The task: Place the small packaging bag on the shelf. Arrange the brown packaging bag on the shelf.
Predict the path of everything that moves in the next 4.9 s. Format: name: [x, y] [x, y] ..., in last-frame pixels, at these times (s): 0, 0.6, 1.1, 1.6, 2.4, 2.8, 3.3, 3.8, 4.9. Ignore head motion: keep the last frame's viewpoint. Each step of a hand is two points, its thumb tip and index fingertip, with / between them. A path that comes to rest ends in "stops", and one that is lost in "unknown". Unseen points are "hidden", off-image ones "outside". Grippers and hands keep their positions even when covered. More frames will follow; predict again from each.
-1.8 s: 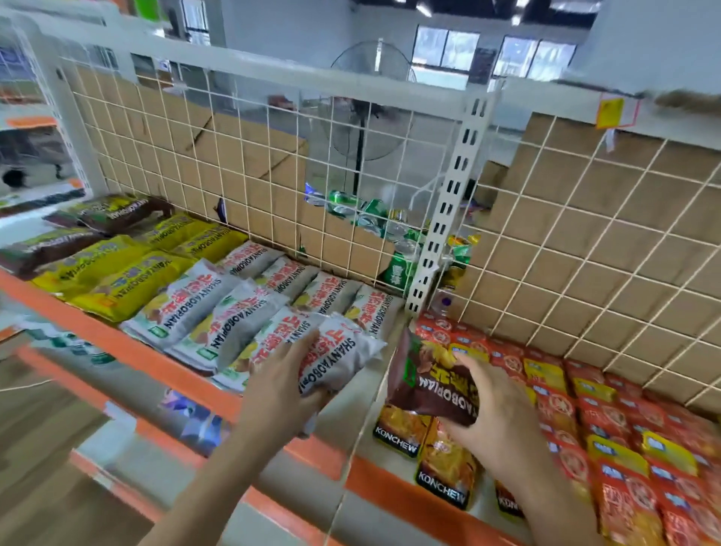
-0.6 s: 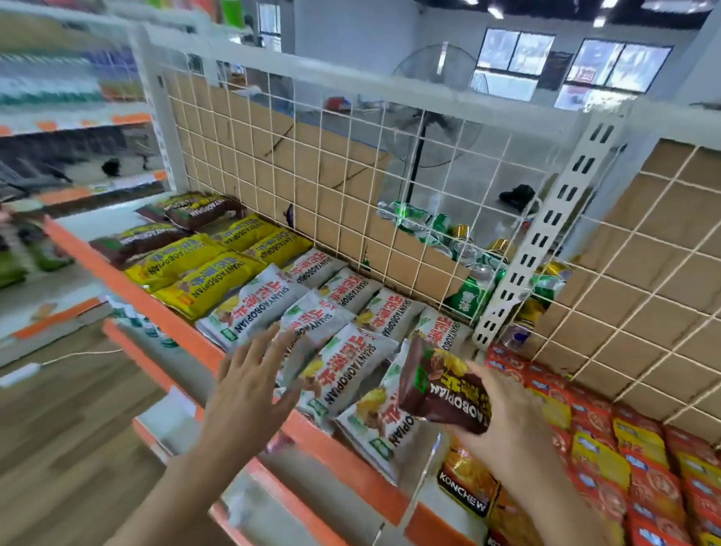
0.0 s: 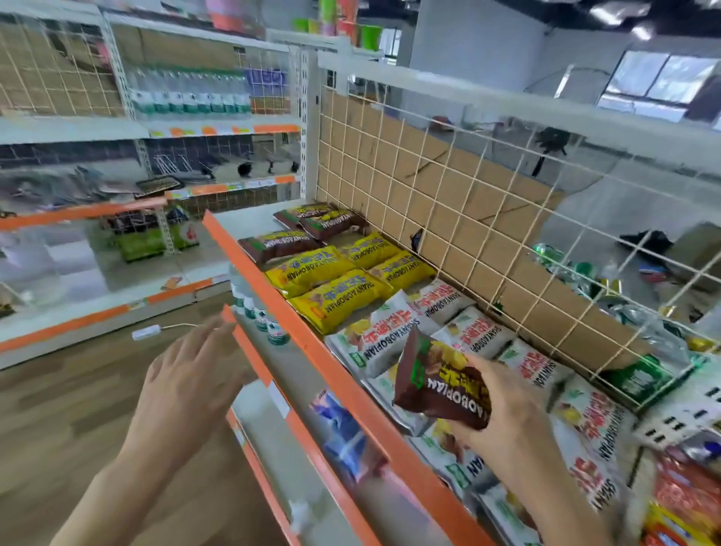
brown snack bag: [443, 382] [338, 300] [318, 242] [311, 229] [269, 244] stops
left hand: [254, 364]/[234, 326] [163, 277]/[159, 243] [191, 227]/[191, 202] [230, 199]/[235, 191] [239, 191]/[255, 186] [249, 197]/[267, 196] [311, 208]/[324, 200] [307, 213]/[334, 208] [315, 206]/[326, 198]
right hand: [440, 433]/[459, 360] [323, 325]/[336, 274] [300, 253]/[315, 217] [289, 224]/[309, 204] [274, 228]/[264, 209] [286, 223]/[288, 207] [326, 212]/[349, 203] [316, 223]/[341, 210] [318, 213]/[339, 212]

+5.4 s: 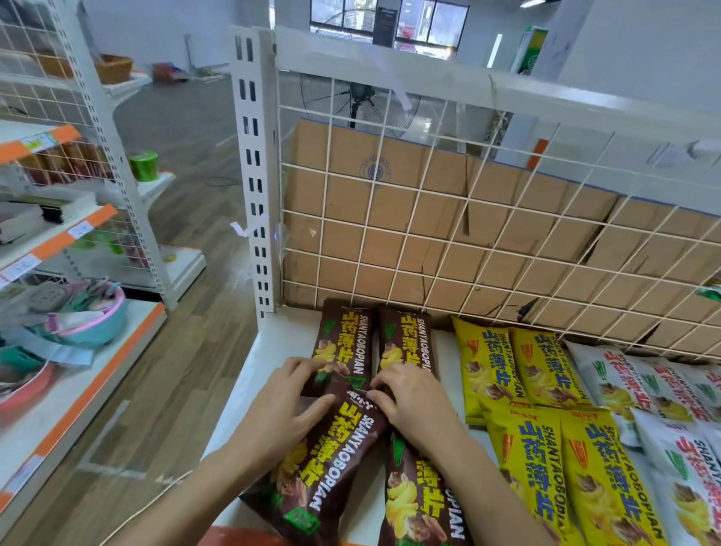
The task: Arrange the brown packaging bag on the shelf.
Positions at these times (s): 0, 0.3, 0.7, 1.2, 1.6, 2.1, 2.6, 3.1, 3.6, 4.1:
brown snack bag: [321, 459] [328, 466] [331, 443] [335, 441] [332, 446] [332, 439] [327, 445] stops
brown snack bag: [422, 484] [422, 484] [422, 484] [422, 484] [422, 484] [422, 484] [422, 484] [425, 491] [439, 492] [433, 447]
left hand: [340, 395]/[333, 358] [340, 444]/[339, 378] [351, 471]/[316, 370] [356, 536]/[323, 394] [356, 451]/[332, 400] [363, 515]/[338, 412] [369, 466]/[367, 409] [391, 432]/[382, 402] [373, 436]/[362, 408] [372, 410]/[360, 360]
right hand: [364, 384]/[369, 378] [359, 386]/[372, 389] [351, 360]/[358, 373] [345, 353]/[355, 371] [343, 364]/[351, 376] [344, 357]/[353, 366] [423, 378]/[429, 380] [405, 446]/[455, 406] [421, 454]/[461, 404] [426, 417]/[467, 371]

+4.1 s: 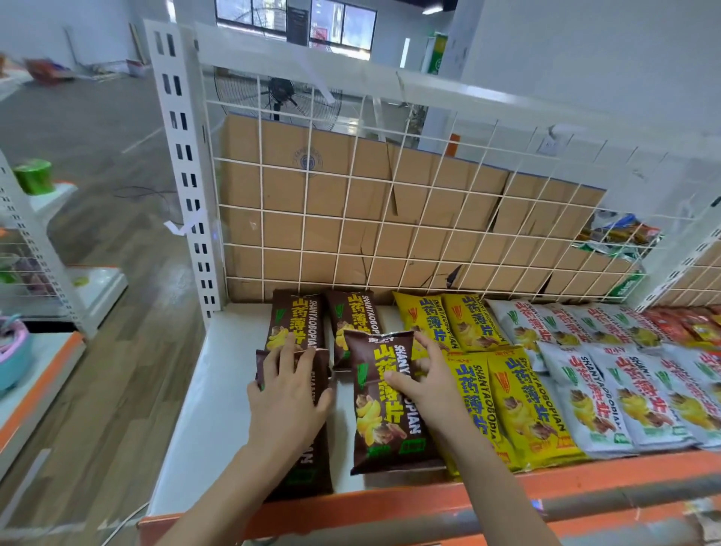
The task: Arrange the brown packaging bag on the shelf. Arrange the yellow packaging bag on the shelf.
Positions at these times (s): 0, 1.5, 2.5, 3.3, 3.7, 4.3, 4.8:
brown snack bag: [389, 400] [372, 416] [362, 408] stops
left hand: [332, 379]/[315, 338] [382, 360]/[375, 333] [444, 350]/[430, 326] [450, 338]/[439, 300] [447, 332]/[435, 296] [449, 318]/[435, 289] [517, 408]/[461, 344]
right hand: [380, 375]/[410, 332] [353, 445]/[396, 358] [483, 370]/[489, 338] [458, 331]/[463, 295] [455, 336]/[464, 294] [466, 320]/[470, 293] [455, 356]/[461, 357]

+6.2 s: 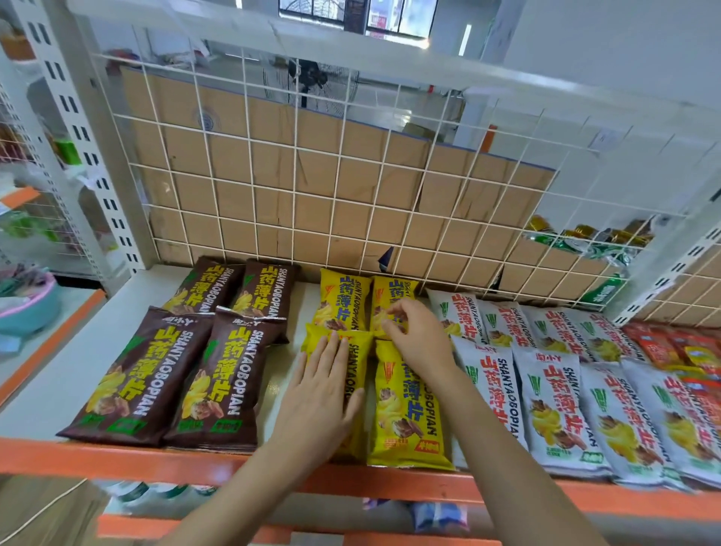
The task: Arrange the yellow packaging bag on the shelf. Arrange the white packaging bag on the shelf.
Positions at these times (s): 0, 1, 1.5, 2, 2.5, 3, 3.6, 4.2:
yellow snack bag: [408, 403] [403, 400] [404, 402] [403, 400] [393, 395] stops
left hand: [359, 389]/[339, 359] [431, 438]/[412, 386] [432, 454]/[430, 415] [437, 403]/[430, 360] [481, 353]/[471, 316] [494, 325]/[479, 294] [488, 329]/[462, 289] [492, 325]/[467, 285]
right hand: [381, 316]/[385, 310] [396, 327]/[400, 334] [397, 326]/[398, 332] [470, 344]/[468, 332] [538, 352]/[533, 337] [562, 338]/[554, 322] [540, 340]/[545, 305] [541, 330]/[551, 306]

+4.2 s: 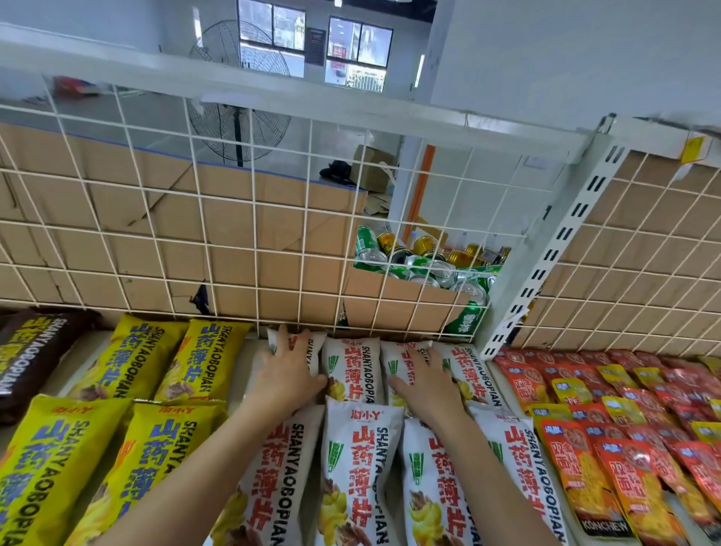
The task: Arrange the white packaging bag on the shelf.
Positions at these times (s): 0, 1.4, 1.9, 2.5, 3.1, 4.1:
white snack bag: [270, 478] [272, 489] [270, 488] [277, 489] [272, 497] [280, 510]
left hand: [327, 371]/[306, 323] [299, 433]/[266, 375] [314, 491]/[239, 411] outside/[265, 451] [300, 470]/[287, 422] [402, 497]/[351, 441]
right hand: [388, 372]/[407, 341] [266, 379]/[263, 351] [273, 405]/[303, 410] [279, 402]/[296, 402] [294, 395]/[301, 393] [354, 401]/[365, 409]

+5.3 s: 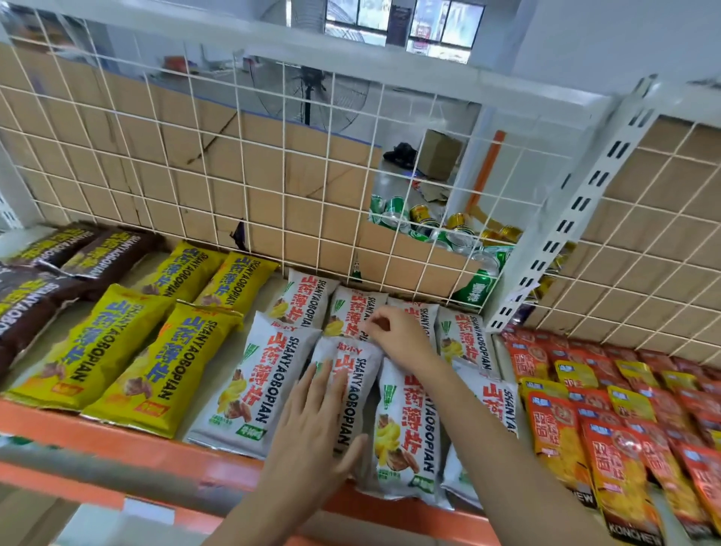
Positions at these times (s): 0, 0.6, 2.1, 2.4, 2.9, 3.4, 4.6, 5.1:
left hand: [369, 435]/[342, 381] [457, 465]/[424, 403] [373, 342]/[362, 315] [377, 348]/[364, 333] [412, 347]/[411, 323] [477, 357]/[473, 364] [463, 360]/[469, 351] [470, 370]/[477, 350]
right hand: [360, 323]/[364, 328] [407, 356]/[412, 360] [413, 344]/[418, 353] [414, 344]/[420, 354] [465, 338]/[466, 331] [450, 424]/[509, 384] [432, 471]/[493, 424] [502, 456]/[543, 422]

